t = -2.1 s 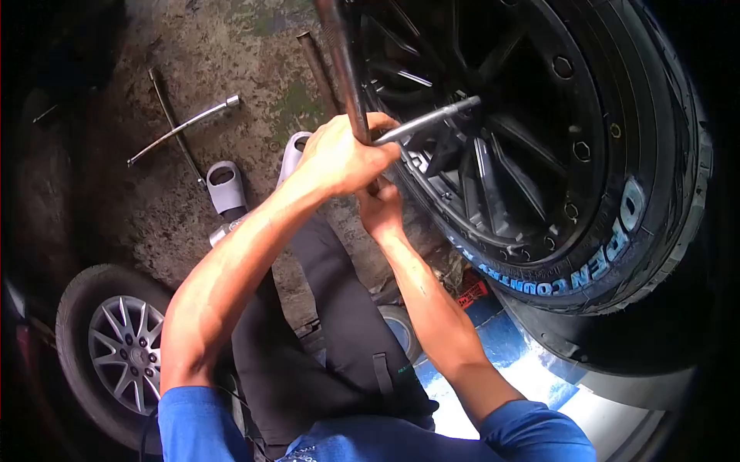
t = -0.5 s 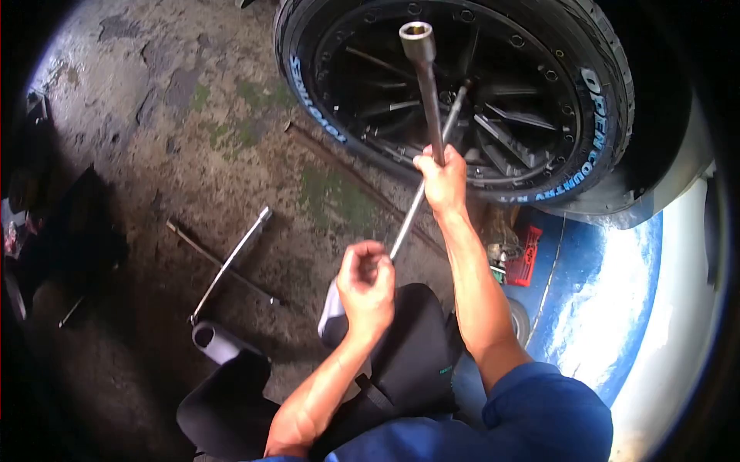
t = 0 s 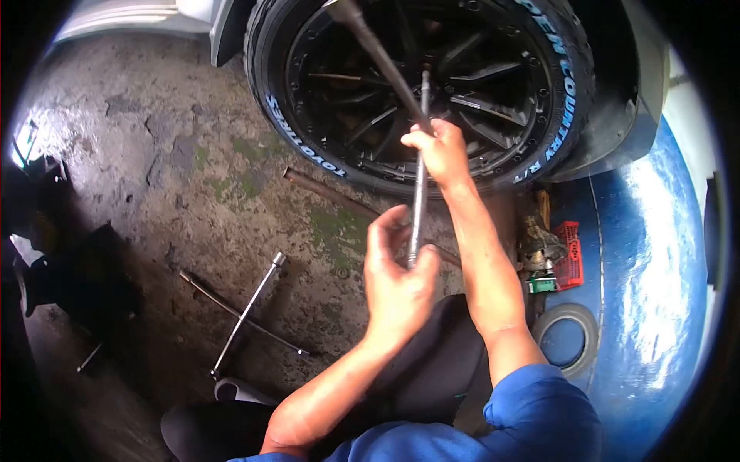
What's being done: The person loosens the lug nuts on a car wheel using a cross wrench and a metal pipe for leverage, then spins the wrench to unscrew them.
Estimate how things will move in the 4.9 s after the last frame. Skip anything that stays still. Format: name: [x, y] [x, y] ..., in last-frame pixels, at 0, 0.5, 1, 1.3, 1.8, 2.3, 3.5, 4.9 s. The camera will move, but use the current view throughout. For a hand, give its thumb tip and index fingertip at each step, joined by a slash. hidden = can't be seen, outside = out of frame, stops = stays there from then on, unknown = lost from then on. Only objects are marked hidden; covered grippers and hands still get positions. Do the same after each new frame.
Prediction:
large cross wrench: [424, 136] [417, 131] [418, 132] [418, 134] [419, 143] [381, 179] [391, 153] [352, 145]
left hand: [426, 247]/[402, 214] [407, 243]/[394, 207] [409, 220]/[434, 216] [408, 229]/[423, 221] [423, 245]/[426, 244] [374, 243]/[396, 249] [388, 219]/[380, 211] [381, 171]/[375, 163]
right hand: [406, 136]/[413, 138] [402, 128]/[409, 131] [399, 132]/[405, 133] [402, 134]/[416, 136] [406, 144]/[415, 139] [369, 172]/[365, 158] [451, 185]/[464, 175] [386, 185]/[393, 185]

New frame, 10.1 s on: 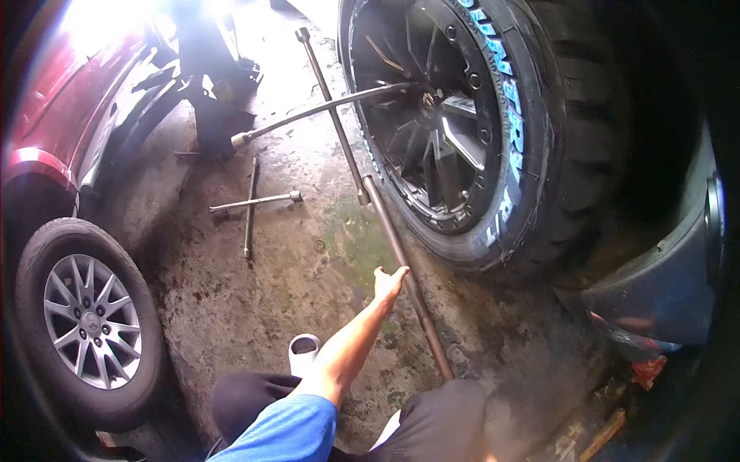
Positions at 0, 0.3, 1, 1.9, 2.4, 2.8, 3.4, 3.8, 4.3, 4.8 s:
long rusty metal pipe: [416, 295] [435, 350] [416, 331] [412, 331] [420, 326] [425, 323] [424, 327] [412, 302] stops
left hand: [409, 266]/[383, 267] [434, 316]/[430, 314] [425, 311]/[415, 305] [336, 152]/[327, 140] [357, 152]/[370, 156] [359, 154]/[366, 157] [353, 166]/[348, 154] [289, 129]/[290, 112] [284, 125]/[285, 117] [282, 125]/[286, 115]
right hand: [453, 441]/[470, 424] outside/[484, 457] [465, 452]/[467, 446] [449, 440]/[452, 439] [460, 453]/[463, 453] [468, 441]/[471, 437] [462, 434]/[466, 433] [385, 250]/[404, 229] [342, 168]/[356, 175] [343, 169]/[354, 177]

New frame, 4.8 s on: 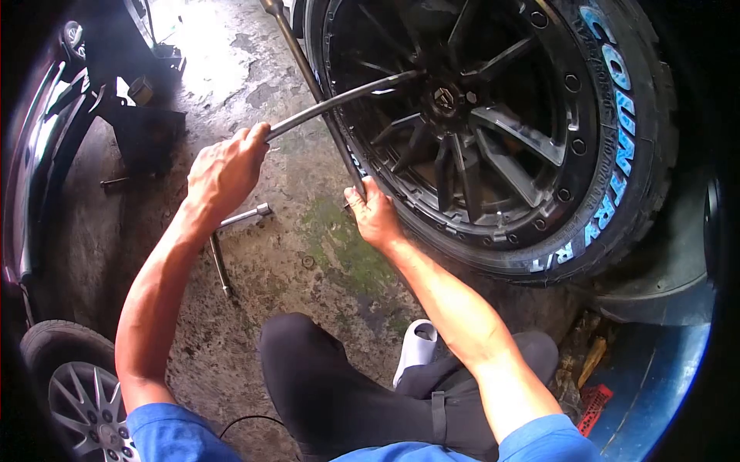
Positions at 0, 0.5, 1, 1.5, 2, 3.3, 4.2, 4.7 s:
large cross wrench: [324, 106] [328, 110] [326, 106] [321, 109] [252, 143] [284, 63] [323, 122] [299, 84]
left hand: [263, 148]/[264, 129] [260, 155]/[262, 134] [260, 150]/[255, 141] [258, 155]/[252, 149] [203, 209]/[208, 198] [277, 178]/[284, 190] [268, 170]/[274, 160] [266, 140]/[268, 149]
right hand: [348, 189]/[361, 196] [353, 192]/[362, 195] [348, 191]/[354, 207] [338, 185]/[351, 204] [307, 230]/[331, 248] [329, 40]/[340, 54] [406, 225]/[411, 234] [381, 164]/[400, 190]

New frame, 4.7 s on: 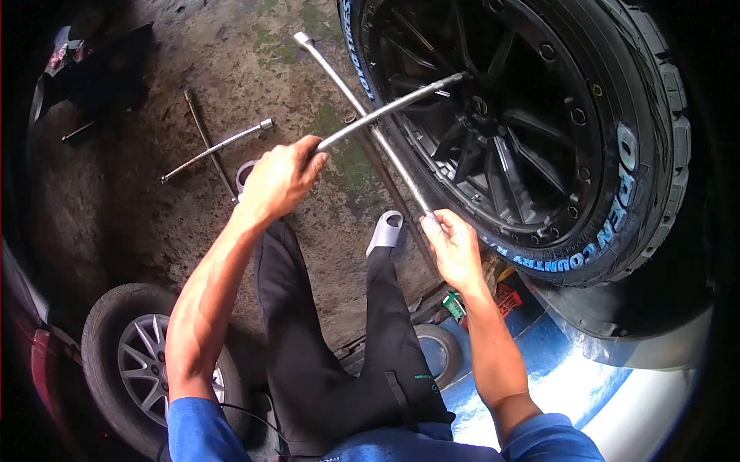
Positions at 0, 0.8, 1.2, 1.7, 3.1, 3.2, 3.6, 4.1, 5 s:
large cross wrench: [369, 119] [376, 121] [378, 123] [399, 146] [399, 146] [399, 146] [399, 146] [399, 146] [405, 152]
long rusty metal pipe: [395, 196] [395, 196] [395, 196] [391, 192] [425, 273] [432, 279] [435, 272] [439, 279] [457, 271]
left hand: [325, 160]/[318, 152] [328, 159]/[329, 143] [339, 147]/[339, 132] [401, 276]/[398, 265] [444, 287]/[447, 282] [456, 302]/[458, 298] [474, 317]/[471, 314] [475, 319]/[471, 317] [487, 304]/[485, 308]
right hand: [424, 221]/[427, 223] [432, 194]/[433, 215] [438, 185]/[433, 204] [441, 280]/[443, 271] [467, 364]/[470, 358] [471, 370]/[474, 363] [467, 374]/[470, 366] [470, 378]/[474, 370] [487, 409]/[487, 404]

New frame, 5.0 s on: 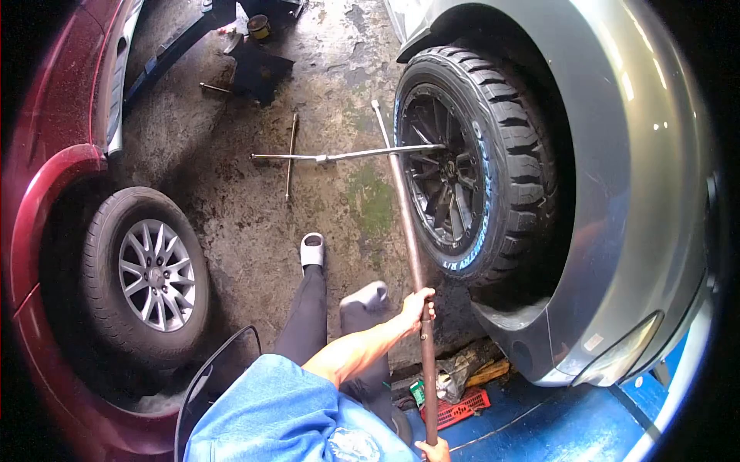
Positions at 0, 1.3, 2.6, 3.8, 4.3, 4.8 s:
large cross wrench: [391, 150] [357, 93] [327, 126] [391, 117] [406, 106] [388, 126]
long rusty metal pipe: [422, 298] outside [425, 317] [420, 226] [421, 215] [413, 236]
left hand: [433, 289]/[430, 295] [416, 87]/[449, 104] [314, 171]/[315, 169] [368, 166]/[366, 158] [376, 166]/[373, 158] [376, 162]/[373, 153]

